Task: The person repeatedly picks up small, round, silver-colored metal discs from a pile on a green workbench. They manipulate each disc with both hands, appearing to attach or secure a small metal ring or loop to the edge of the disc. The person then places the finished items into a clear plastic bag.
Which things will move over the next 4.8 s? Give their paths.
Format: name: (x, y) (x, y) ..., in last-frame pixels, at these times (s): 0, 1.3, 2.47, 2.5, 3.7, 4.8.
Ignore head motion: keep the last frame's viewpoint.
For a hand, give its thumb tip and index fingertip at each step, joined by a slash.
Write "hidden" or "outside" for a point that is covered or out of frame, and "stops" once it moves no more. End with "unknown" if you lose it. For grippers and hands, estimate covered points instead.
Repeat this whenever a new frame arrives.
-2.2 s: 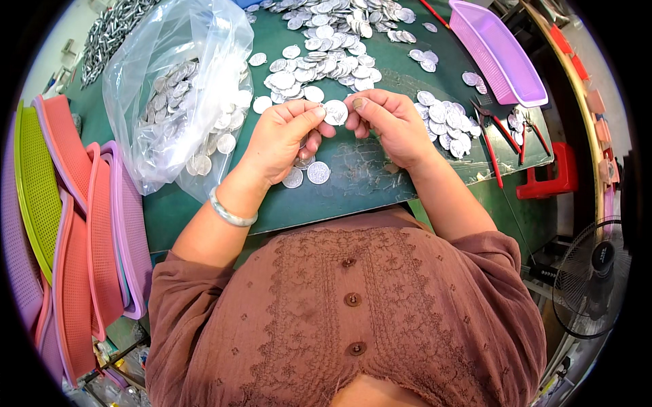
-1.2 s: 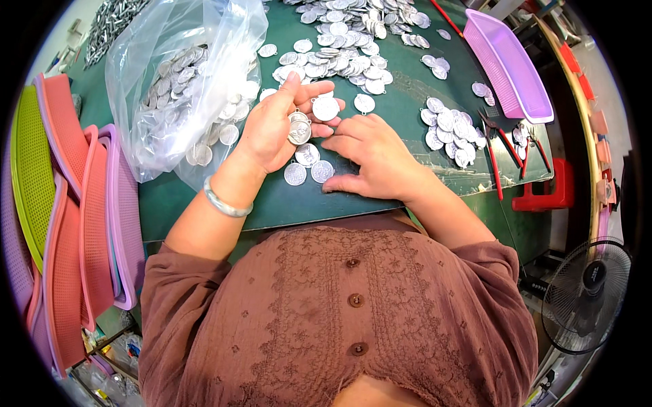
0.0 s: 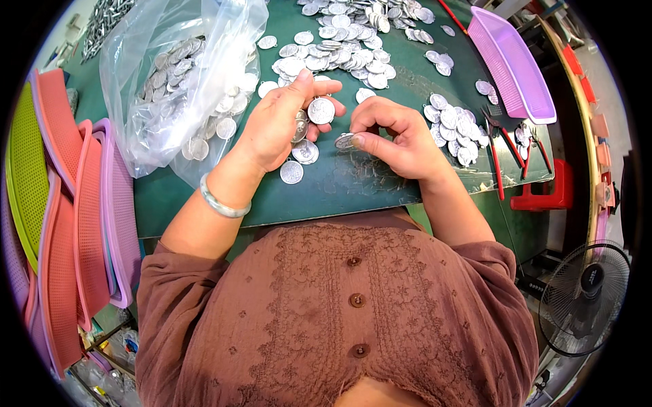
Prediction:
silver disc pendant: (321, 111) (330, 123) hidden hidden hidden hidden
silver disc pendant: (346, 142) (358, 116) (352, 112) (353, 112) (346, 110) (348, 105)
left hand: (302, 71)/(338, 91) (316, 82)/(344, 105) (337, 107)/(342, 110) (338, 108)/(342, 111) (330, 102)/(336, 98) (331, 101)/(336, 101)
right hand: (359, 140)/(360, 135) (368, 113)/(365, 112) (366, 113)/(353, 112) (365, 113)/(353, 112) (360, 114)/(356, 110) (368, 108)/(359, 104)

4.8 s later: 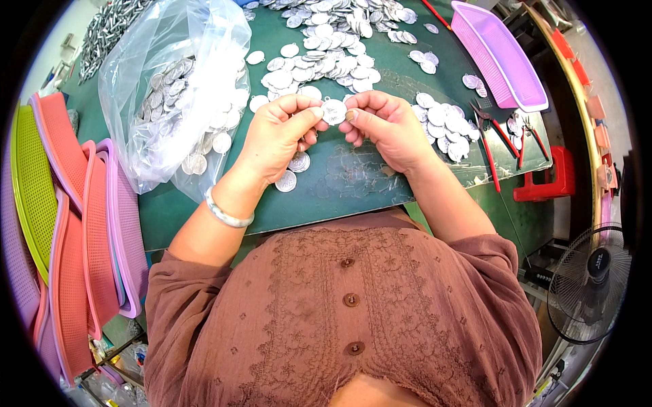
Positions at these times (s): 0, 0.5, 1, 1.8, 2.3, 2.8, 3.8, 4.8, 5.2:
silver disc pendant: hidden hidden hidden (356, 121) (335, 124) (333, 107) (333, 108) (327, 111) (319, 112)
left hand: (318, 110)/(323, 109) (313, 103)/(332, 101) (305, 102)/(316, 109) (303, 102)/(313, 102) (325, 122)/(327, 124) (319, 112)/(321, 113) (317, 110)/(323, 106) (312, 109)/(331, 97) (304, 106)/(324, 98)
right hand: (353, 113)/(345, 111) (345, 127)/(341, 117) (359, 91)/(360, 62) (350, 133)/(348, 115) (343, 120)/(337, 106) (348, 109)/(339, 105) (345, 117)/(340, 107) (338, 127)/(343, 97) (354, 118)/(353, 101)

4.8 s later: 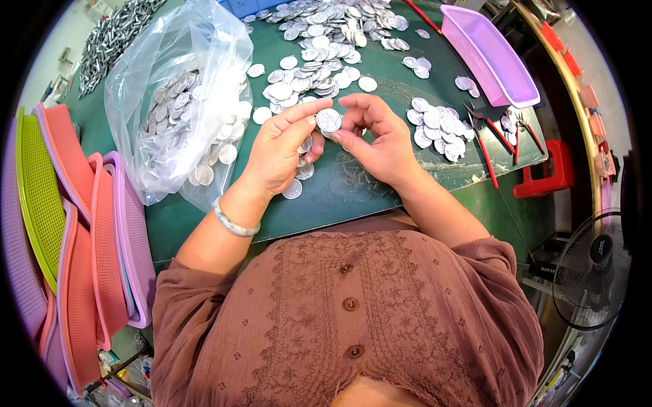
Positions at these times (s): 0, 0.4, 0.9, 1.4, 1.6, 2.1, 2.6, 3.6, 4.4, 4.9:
handful of silver discs: (305, 144) (300, 144) (296, 148) (305, 154) (309, 157) (312, 159) (309, 155) hidden hidden (303, 151)
silver disc pendant: hidden (351, 127) (355, 129) (343, 139) (338, 132) (336, 132) (332, 122) stops
left hand: (313, 119)/(331, 107) (306, 116)/(324, 107) (305, 113)/(314, 116) (326, 127)/(335, 132) (329, 129)/(334, 137) (329, 128)/(339, 140) (325, 127)/(337, 125) (322, 125)/(329, 114) (319, 121)/(326, 122) (314, 122)/(325, 123)
right hand: (339, 135)/(343, 106) (354, 126)/(352, 109) (362, 138)/(364, 121) (348, 142)/(346, 124) (349, 138)/(345, 123) (348, 133)/(345, 112) (349, 133)/(349, 125) (352, 132)/(353, 126) (353, 127)/(347, 121) (352, 127)/(341, 124)

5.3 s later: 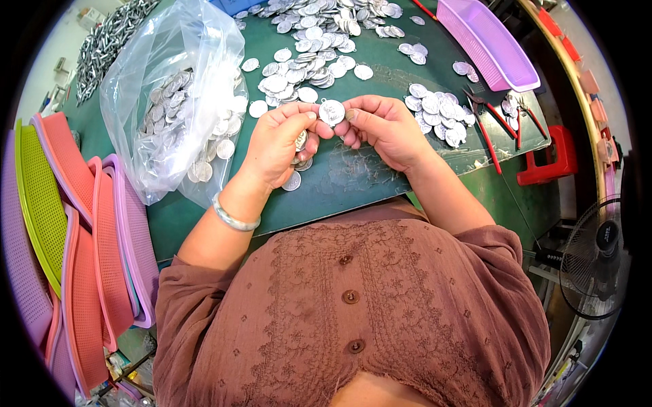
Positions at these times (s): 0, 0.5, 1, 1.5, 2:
silver disc pendant: (331, 112) (331, 112) (318, 122) hidden hidden
silver disc pendant: (348, 133) (348, 133) (348, 133) (347, 131) (334, 126)
left hand: (310, 114)/(323, 112) (310, 108)/(325, 111) (299, 97)/(330, 108) (310, 115)/(317, 116) (325, 126)/(328, 129)
right hand: (352, 112)/(337, 113) (349, 114)/(337, 113) (360, 117)/(356, 108) (353, 138)/(358, 125) (349, 132)/(350, 124)

